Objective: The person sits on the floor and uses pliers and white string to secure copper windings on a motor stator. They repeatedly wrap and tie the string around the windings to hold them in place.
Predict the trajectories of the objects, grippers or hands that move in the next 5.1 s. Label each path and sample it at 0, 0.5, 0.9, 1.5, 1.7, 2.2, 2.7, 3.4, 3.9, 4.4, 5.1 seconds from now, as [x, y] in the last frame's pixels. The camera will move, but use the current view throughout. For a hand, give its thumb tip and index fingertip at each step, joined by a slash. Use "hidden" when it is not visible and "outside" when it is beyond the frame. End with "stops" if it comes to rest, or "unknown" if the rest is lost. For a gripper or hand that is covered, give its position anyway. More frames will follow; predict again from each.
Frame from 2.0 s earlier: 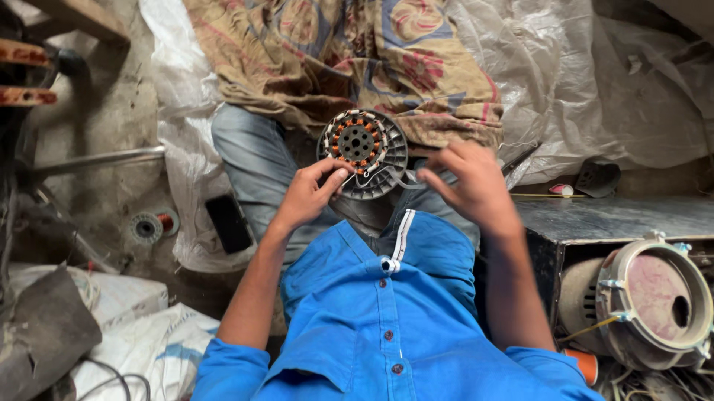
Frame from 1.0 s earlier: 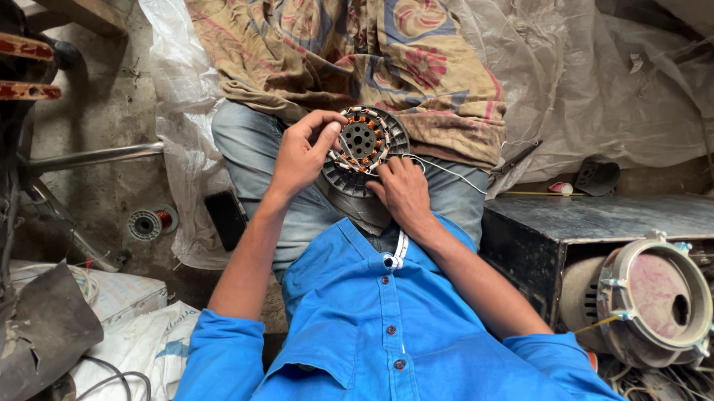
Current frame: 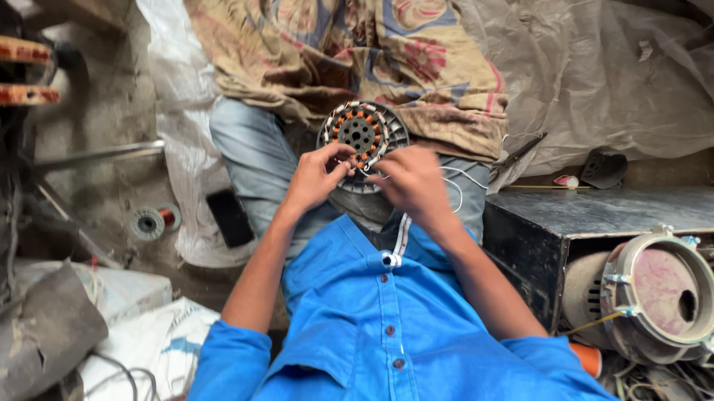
white string: [446, 178] [433, 174] [428, 175] [431, 174] [431, 173] [429, 172] [430, 171] [443, 170] stops
left hand: [346, 165]/[352, 155] [341, 152]/[345, 132] [343, 175]/[346, 154] [352, 176]/[362, 166] [351, 174]/[363, 165] [353, 175]/[359, 166] [354, 171]/[361, 161] [351, 169]/[356, 160] [353, 168]/[353, 158] [347, 171]/[356, 161] [351, 173]/[360, 159]
right hand: [372, 183]/[381, 170] [357, 180]/[357, 171] [362, 187]/[364, 179] [372, 180]/[375, 174] [371, 182]/[374, 176] [367, 184]/[369, 176] [365, 188]/[365, 180] [364, 152]/[362, 146] [359, 152]/[362, 143] [357, 156]/[360, 147] [357, 149]/[361, 139]

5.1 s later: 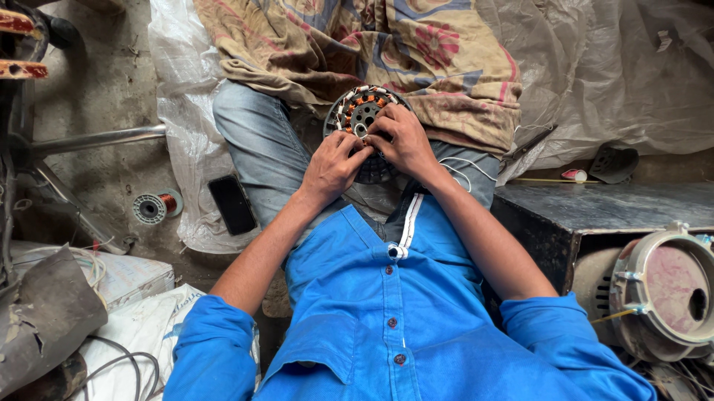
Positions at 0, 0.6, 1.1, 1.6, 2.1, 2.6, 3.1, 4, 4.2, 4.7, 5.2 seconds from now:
white string: [454, 164] [459, 169] [443, 169] [453, 187] [447, 196] [449, 194] [438, 196] [409, 170] [441, 169] [354, 139] [301, 124]
left hand: [360, 163]/[369, 149] [359, 159]/[368, 145] [361, 160]/[368, 147] [363, 161]/[368, 148] [360, 162]/[367, 151] [355, 166]/[369, 154] [351, 164]/[364, 158] [372, 200]/[372, 166] [370, 212]/[375, 182] [240, 155]/[228, 138] [164, 126]/[173, 128]
right hand: [367, 139]/[371, 129] [387, 167]/[400, 154] [367, 192]/[368, 185] [373, 174]/[389, 171] [372, 181]/[373, 176] [377, 197]/[379, 194] [372, 208]/[372, 214] [424, 189]/[429, 183] [382, 206]/[389, 199] [459, 127]/[463, 126] [433, 136]/[439, 129]

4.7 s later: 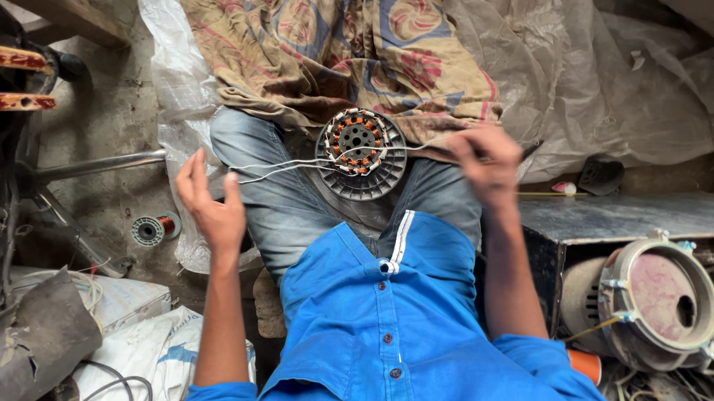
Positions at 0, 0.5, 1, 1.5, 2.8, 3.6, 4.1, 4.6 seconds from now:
white string: [346, 154] [294, 140] [255, 159] [248, 143] [301, 154] [253, 149] [281, 169] [254, 157]
left hand: [236, 171]/[225, 155] [163, 145]/[172, 147] [326, 189]/[332, 182] [338, 191]/[327, 153] [240, 153]/[237, 157] [320, 205]/[308, 168] [308, 207]/[317, 209] [391, 239]/[390, 216]
right hand: [446, 140]/[449, 138] [421, 149]/[427, 142] [367, 185]/[370, 176] [379, 175]/[383, 167] [468, 144]/[471, 141] [409, 192]/[407, 187] [429, 170]/[430, 162] [468, 125]/[455, 117]

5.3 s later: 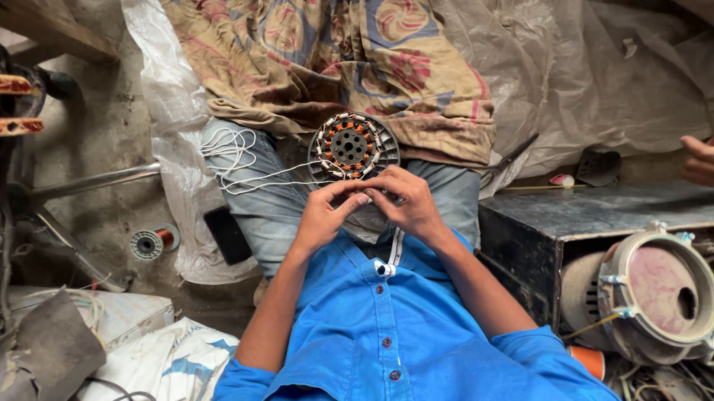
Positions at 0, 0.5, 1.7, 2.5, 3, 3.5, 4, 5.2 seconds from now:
white string: [245, 164] [238, 165] [240, 165] [244, 162] [254, 175] [251, 178] [349, 180] [352, 179]
left hand: [364, 198]/[364, 186] [346, 181]/[346, 178] [346, 183]/[343, 170] [348, 194]/[344, 186] [368, 221]/[371, 214] [343, 200]/[350, 197] [330, 184]/[344, 187] [338, 189]/[332, 186]
right hand: [370, 194]/[366, 183] [369, 178]/[372, 172] [354, 159]/[356, 150] [348, 189]/[344, 167] [343, 263]/[316, 249] [372, 202]/[353, 190] [547, 130]/[543, 119] [660, 111]/[663, 105]

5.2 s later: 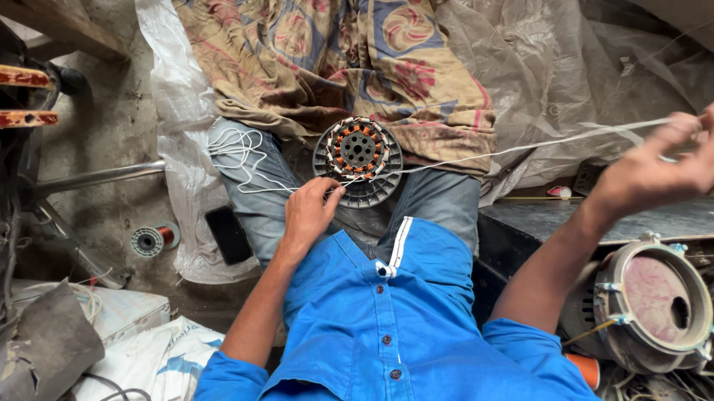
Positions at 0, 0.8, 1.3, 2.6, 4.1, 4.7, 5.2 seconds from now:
white string: [359, 179] [358, 177] [362, 178] [353, 180] [372, 176] [366, 179] [380, 177]
left hand: [344, 189]/[338, 186] [351, 193]/[342, 185] [354, 188]/[348, 187] [350, 190]/[347, 187] [349, 188]/[347, 186] [358, 188]/[357, 186] [346, 187]/[345, 187]
right hand: [671, 120]/[673, 115] [510, 133]/[501, 128] [388, 179]/[395, 165] [384, 186]/[392, 164] [554, 139]/[557, 137] [376, 196]/[379, 188] [507, 133]/[508, 139]

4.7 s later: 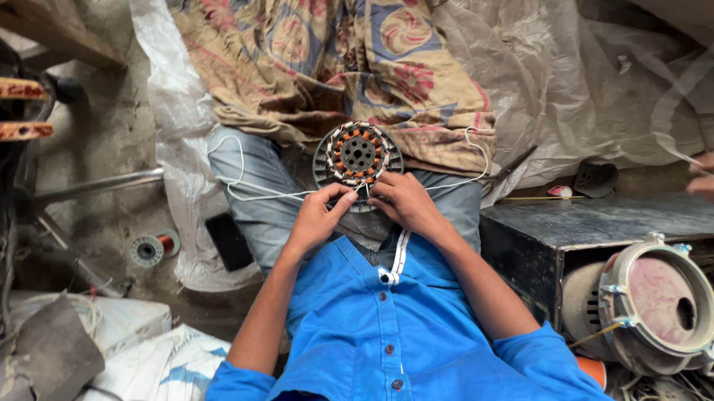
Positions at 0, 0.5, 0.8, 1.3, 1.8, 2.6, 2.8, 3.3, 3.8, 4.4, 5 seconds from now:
white string: [364, 186] [377, 185] [430, 160] [476, 184] [464, 154] [444, 154] stops
left hand: [356, 195]/[355, 193] [344, 195]/[343, 195] [355, 197]/[355, 199] [341, 195]/[343, 198] [352, 192]/[359, 195] [357, 188]/[359, 175] [357, 186]/[358, 177] [357, 186]/[357, 178] [359, 188]/[359, 175] [359, 187]/[359, 180] [360, 186]/[357, 174]
right hand: [374, 203]/[377, 195] [502, 139]/[503, 145] [376, 196]/[386, 182] [625, 190]/[599, 182] [374, 203]/[367, 191] [373, 187]/[375, 178] [373, 189]/[374, 180] [376, 198]/[373, 188] [379, 201]/[376, 193] [382, 197]/[380, 189] [367, 179]/[365, 173]

